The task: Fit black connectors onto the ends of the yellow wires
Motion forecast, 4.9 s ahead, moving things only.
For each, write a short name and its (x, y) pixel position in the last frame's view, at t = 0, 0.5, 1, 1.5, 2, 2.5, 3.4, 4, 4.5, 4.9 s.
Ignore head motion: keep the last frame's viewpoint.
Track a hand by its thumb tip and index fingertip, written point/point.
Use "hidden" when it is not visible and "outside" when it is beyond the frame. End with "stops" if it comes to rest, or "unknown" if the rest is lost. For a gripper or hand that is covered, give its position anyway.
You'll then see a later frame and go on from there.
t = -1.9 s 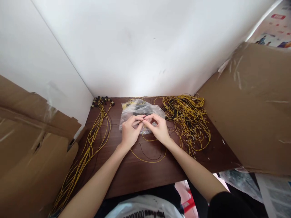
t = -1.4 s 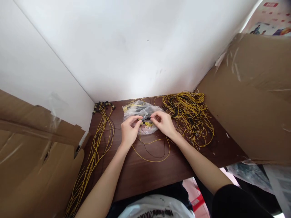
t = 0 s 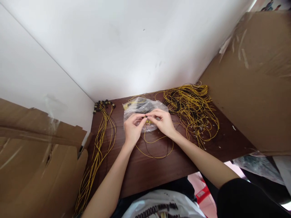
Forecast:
small black connector: (146, 116) (145, 118) (145, 119) (145, 118) (146, 116) (147, 117) (147, 118) (156, 136) stops
left hand: (146, 119)/(146, 116) (145, 119)/(145, 117) (145, 121)/(145, 119) (144, 120)/(142, 114) (144, 120)/(143, 115) (145, 120)/(144, 116) (146, 120)/(145, 116) (147, 121)/(148, 119) (149, 122)/(150, 122) (147, 120)/(146, 117)
right hand: (148, 117)/(144, 116) (147, 119)/(146, 118) (147, 121)/(146, 121) (146, 120)/(145, 116) (148, 117)/(147, 117) (148, 117)/(148, 119) (148, 120)/(148, 117) (149, 121)/(149, 122) (150, 122)/(153, 125) (152, 121)/(150, 122)

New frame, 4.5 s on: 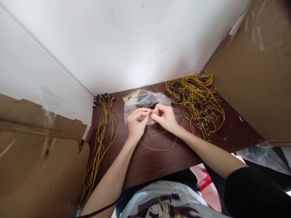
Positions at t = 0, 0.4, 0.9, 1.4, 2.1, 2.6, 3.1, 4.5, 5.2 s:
small black connector: (158, 128) (158, 128) (158, 129) (153, 109) hidden hidden hidden hidden hidden
left hand: (150, 114)/(152, 114) (148, 112)/(148, 109) (143, 111)/(143, 106) (148, 115)/(151, 110) (139, 107)/(140, 103) (140, 108)/(140, 103) (145, 110)/(143, 105) (145, 110)/(143, 107) (145, 111)/(143, 108)
right hand: (152, 115)/(155, 117) (153, 113)/(152, 114) (158, 131)/(154, 130) (155, 112)/(154, 111) (150, 104)/(144, 106) (148, 105)/(146, 106) (148, 106)/(147, 105) (148, 107)/(146, 108) (147, 109)/(145, 108)

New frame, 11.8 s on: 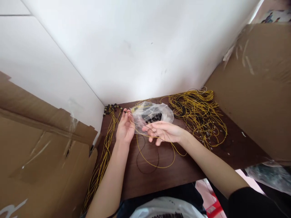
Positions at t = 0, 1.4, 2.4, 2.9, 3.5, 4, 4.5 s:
yellow and black wire pair: (156, 167) (146, 175) (129, 178) (120, 186) (119, 184) (127, 154) (118, 179)
small black connector: (127, 111) hidden hidden hidden (123, 105) stops
left hand: (128, 115)/(126, 110) (113, 106)/(108, 98) (113, 108)/(113, 103) (114, 108)/(114, 104) (114, 108)/(115, 102) (129, 159)/(133, 156) (102, 182)/(114, 183)
right hand: (151, 126)/(143, 129) (168, 140)/(162, 151) outside outside/(139, 217) (134, 215)/(144, 214) (133, 155)/(143, 161) (144, 130)/(148, 136)

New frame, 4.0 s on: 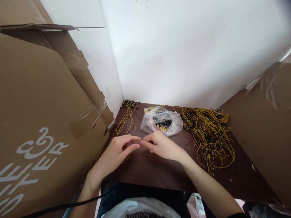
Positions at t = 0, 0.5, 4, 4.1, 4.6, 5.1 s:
yellow and black wire pair: (136, 141) (127, 156) (122, 160) (122, 160) (134, 140) (132, 135)
left hand: (138, 144)/(141, 144) (114, 155)/(120, 160) unknown
right hand: (141, 144)/(147, 152) (158, 124)/(159, 131) (135, 135)/(134, 136) (136, 133)/(135, 134) (142, 118)/(140, 119) (140, 102)/(138, 104)

